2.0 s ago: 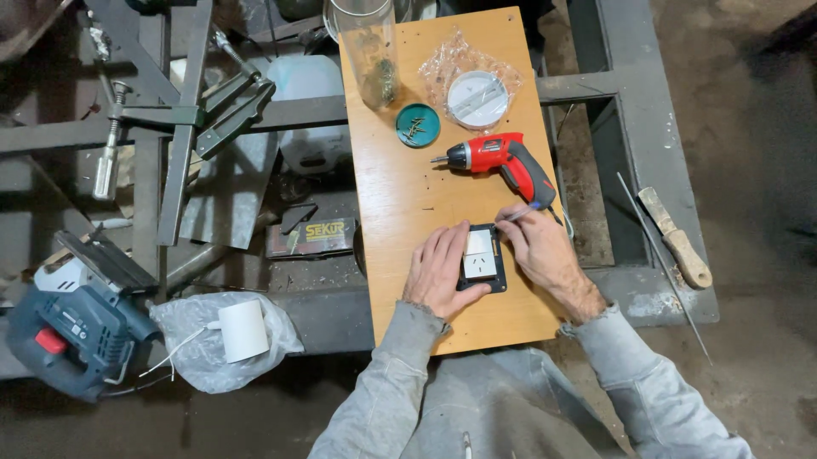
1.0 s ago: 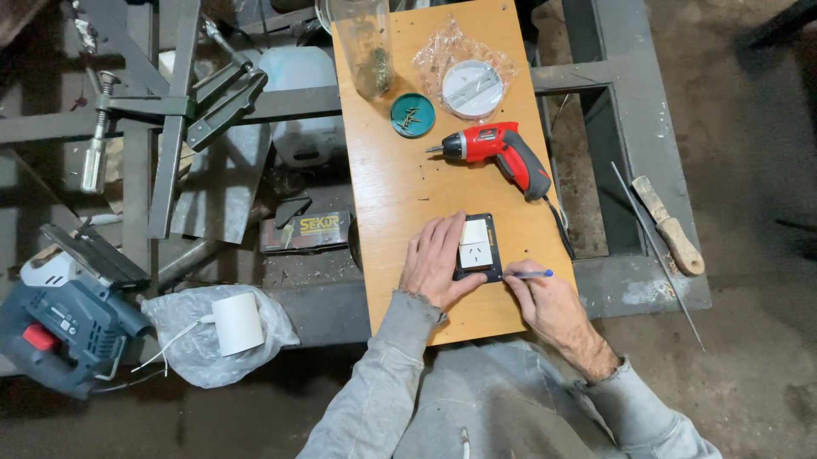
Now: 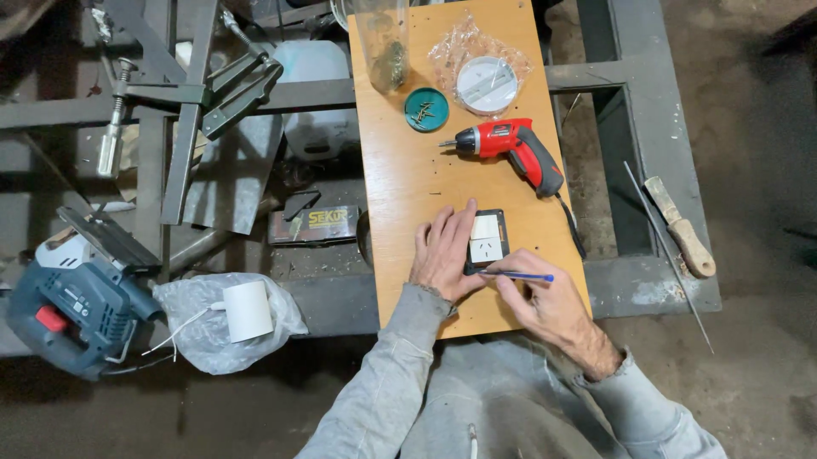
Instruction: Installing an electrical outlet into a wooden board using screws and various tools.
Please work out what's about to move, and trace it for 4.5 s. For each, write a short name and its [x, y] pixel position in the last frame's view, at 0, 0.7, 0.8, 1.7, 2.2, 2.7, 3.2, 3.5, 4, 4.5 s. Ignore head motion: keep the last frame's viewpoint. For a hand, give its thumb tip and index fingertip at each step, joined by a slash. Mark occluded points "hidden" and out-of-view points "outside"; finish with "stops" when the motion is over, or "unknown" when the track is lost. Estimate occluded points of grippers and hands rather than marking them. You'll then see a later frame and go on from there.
blue ballpoint pen: [520, 274] [524, 210] [523, 211] [511, 199] [485, 205] [478, 206] [524, 179] [508, 237] [512, 241] [523, 274]
left hand: [493, 279]/[468, 203] [494, 279]/[474, 211] [493, 280]/[474, 212] [492, 282]/[469, 232] [492, 280]/[470, 242] [491, 280]/[470, 244] [491, 282]/[469, 244] [493, 282]/[470, 245] [467, 277]/[484, 246] [453, 271]/[488, 249]
right hand: [498, 278]/[495, 272] [513, 228]/[515, 227] [514, 229]/[516, 229] [490, 214]/[492, 208] [466, 216]/[467, 211] [464, 218]/[465, 214] [507, 213]/[510, 216] [515, 258]/[515, 253] [519, 260]/[513, 254] [499, 279]/[499, 273]

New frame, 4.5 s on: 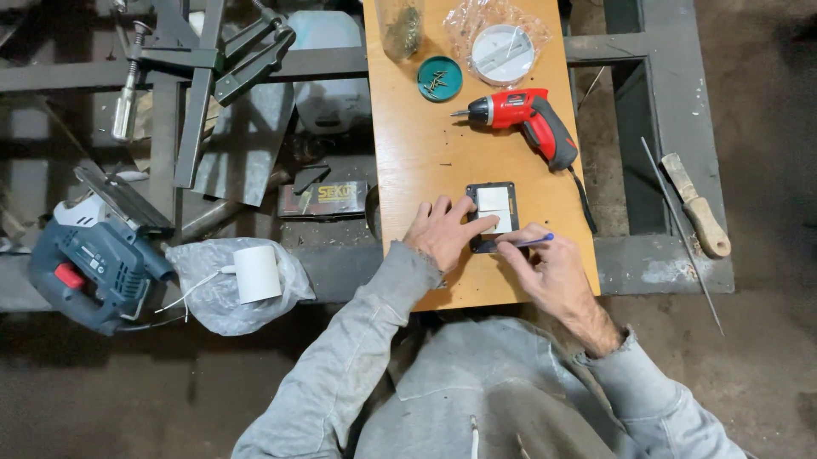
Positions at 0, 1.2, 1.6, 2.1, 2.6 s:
blue ballpoint pen: [529, 242] [492, 245] [507, 242] [576, 229] [551, 234]
left hand: [459, 241]/[494, 220] [466, 244]/[495, 221] [467, 240]/[494, 222] [450, 245]/[489, 220] [490, 243]/[503, 186]
right hand: [505, 247]/[504, 242] [485, 258]/[484, 247] [493, 252]/[491, 242] [571, 246]/[587, 259] [540, 252]/[571, 268]

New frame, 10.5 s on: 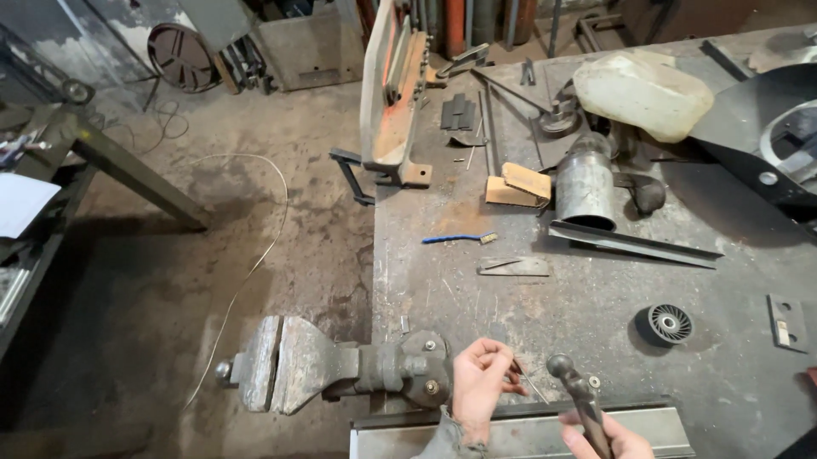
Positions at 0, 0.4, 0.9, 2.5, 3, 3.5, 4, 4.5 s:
hammer with wooden handle: [586, 408] [563, 383] [564, 454] outside outside outside outside outside
thin metal nail: [532, 385] [515, 382] hidden hidden hidden hidden hidden outside
left hand: [507, 351]/[510, 356] [494, 364]/[495, 365] outside outside outside outside outside outside
right hand: [570, 430]/[574, 420] [548, 400]/[539, 405] outside/[542, 451] outside unknown

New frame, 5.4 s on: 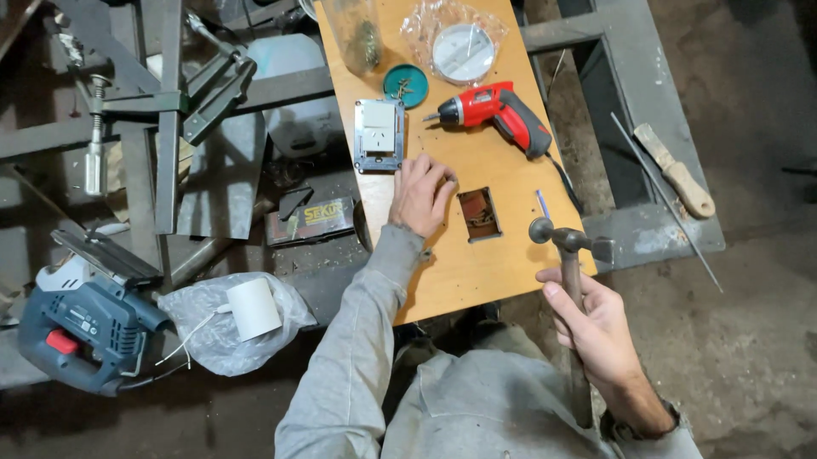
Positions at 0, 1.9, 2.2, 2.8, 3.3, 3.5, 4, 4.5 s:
hammer with wooden handle: [571, 280] hidden [602, 372] [594, 362] [574, 241] [530, 203] [506, 191] [508, 185]

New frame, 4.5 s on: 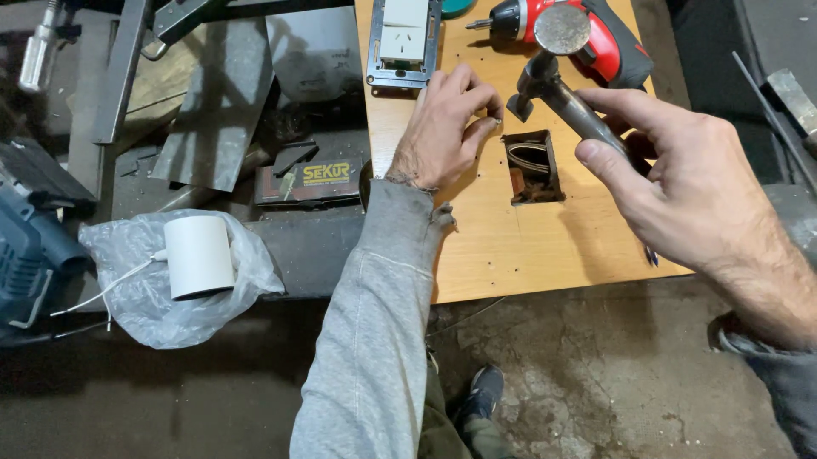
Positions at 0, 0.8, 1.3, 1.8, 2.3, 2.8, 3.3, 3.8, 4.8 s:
hammer with wooden handle: [581, 117] [570, 125] [566, 129] [568, 131] [562, 128] [565, 123] [566, 120] [563, 120] [604, 83]
right hand: [586, 150]/[592, 98] [573, 156]/[576, 105] [568, 157]/[567, 109] [567, 159]/[572, 112] [567, 157]/[563, 108] [570, 153]/[569, 103] [568, 153]/[567, 104] [568, 150]/[573, 102] [620, 121]/[617, 83]

